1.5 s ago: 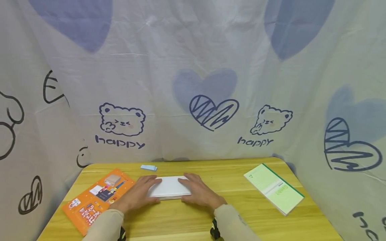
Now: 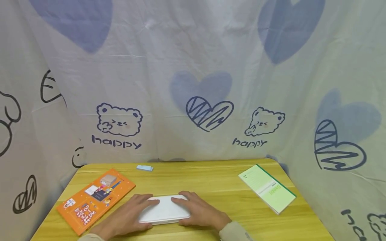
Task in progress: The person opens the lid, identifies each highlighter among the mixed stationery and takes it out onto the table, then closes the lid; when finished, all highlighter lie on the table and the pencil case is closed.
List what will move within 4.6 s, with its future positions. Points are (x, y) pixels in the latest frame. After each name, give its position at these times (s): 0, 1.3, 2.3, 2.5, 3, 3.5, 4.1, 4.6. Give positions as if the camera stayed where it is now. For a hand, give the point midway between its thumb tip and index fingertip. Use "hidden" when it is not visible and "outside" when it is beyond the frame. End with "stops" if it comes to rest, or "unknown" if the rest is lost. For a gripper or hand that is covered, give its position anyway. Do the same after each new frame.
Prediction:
left hand: (158, 208) (159, 199) (152, 170) (145, 172) (153, 197) (154, 203) stops
right hand: (174, 205) (179, 198) (178, 199) (178, 200) (179, 201) (178, 202) (172, 201) (170, 201)

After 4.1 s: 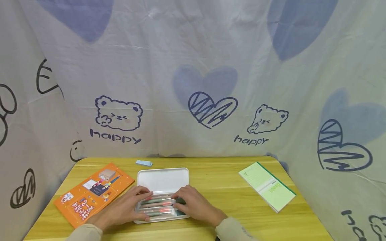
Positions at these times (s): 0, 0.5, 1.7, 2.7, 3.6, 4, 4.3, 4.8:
green highlighter: (160, 197) (160, 197) (177, 189) (213, 181) stops
right hand: (172, 197) (169, 197) (190, 184) (221, 178) (221, 178) (221, 178) (221, 178) (197, 182)

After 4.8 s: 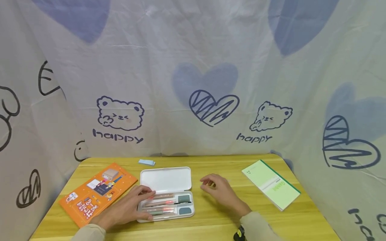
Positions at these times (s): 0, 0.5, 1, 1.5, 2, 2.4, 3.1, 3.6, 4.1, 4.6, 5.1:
orange highlighter: (160, 197) (160, 197) (160, 197) (161, 197) (170, 194) (202, 184) (220, 186) stops
right hand: (199, 180) (174, 193) (169, 194) (168, 193) (180, 187) (210, 180) (227, 183) (224, 185) (225, 185) (225, 183) (202, 184)

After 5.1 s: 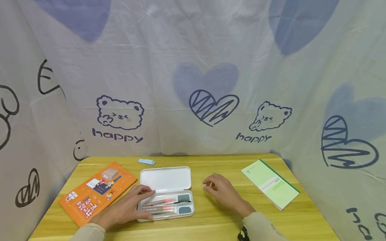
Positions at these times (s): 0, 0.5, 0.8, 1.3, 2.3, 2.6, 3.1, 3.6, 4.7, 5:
orange highlighter: (159, 202) (159, 202) (159, 202) (159, 202) (158, 201) (167, 196) (207, 185) (221, 194) stops
right hand: (202, 183) (174, 193) (172, 194) (171, 196) (169, 193) (178, 190) (215, 182) (229, 191) stops

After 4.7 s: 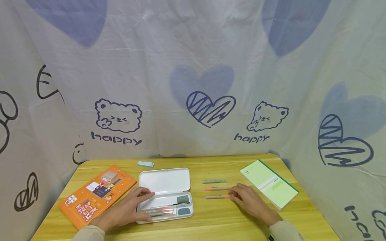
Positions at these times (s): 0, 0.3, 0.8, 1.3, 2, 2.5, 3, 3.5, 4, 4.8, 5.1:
orange highlighter: (157, 211) (157, 211) (157, 211) (157, 211) (157, 211) (157, 211) (156, 210) (156, 210) (170, 202) (221, 203) (221, 205)
right hand: (226, 192) (226, 191) (213, 184) (184, 193) (171, 203) (170, 203) (169, 204) (168, 202) (182, 196) (228, 198) (228, 200)

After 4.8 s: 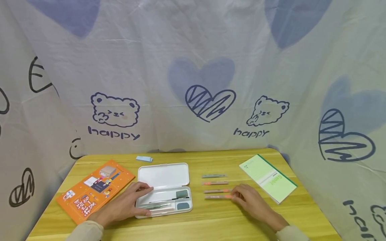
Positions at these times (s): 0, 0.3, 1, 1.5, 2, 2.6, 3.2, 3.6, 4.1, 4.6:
right hand: (227, 193) (227, 195) (226, 194) (225, 189) (195, 190) (169, 202) (167, 202) stops

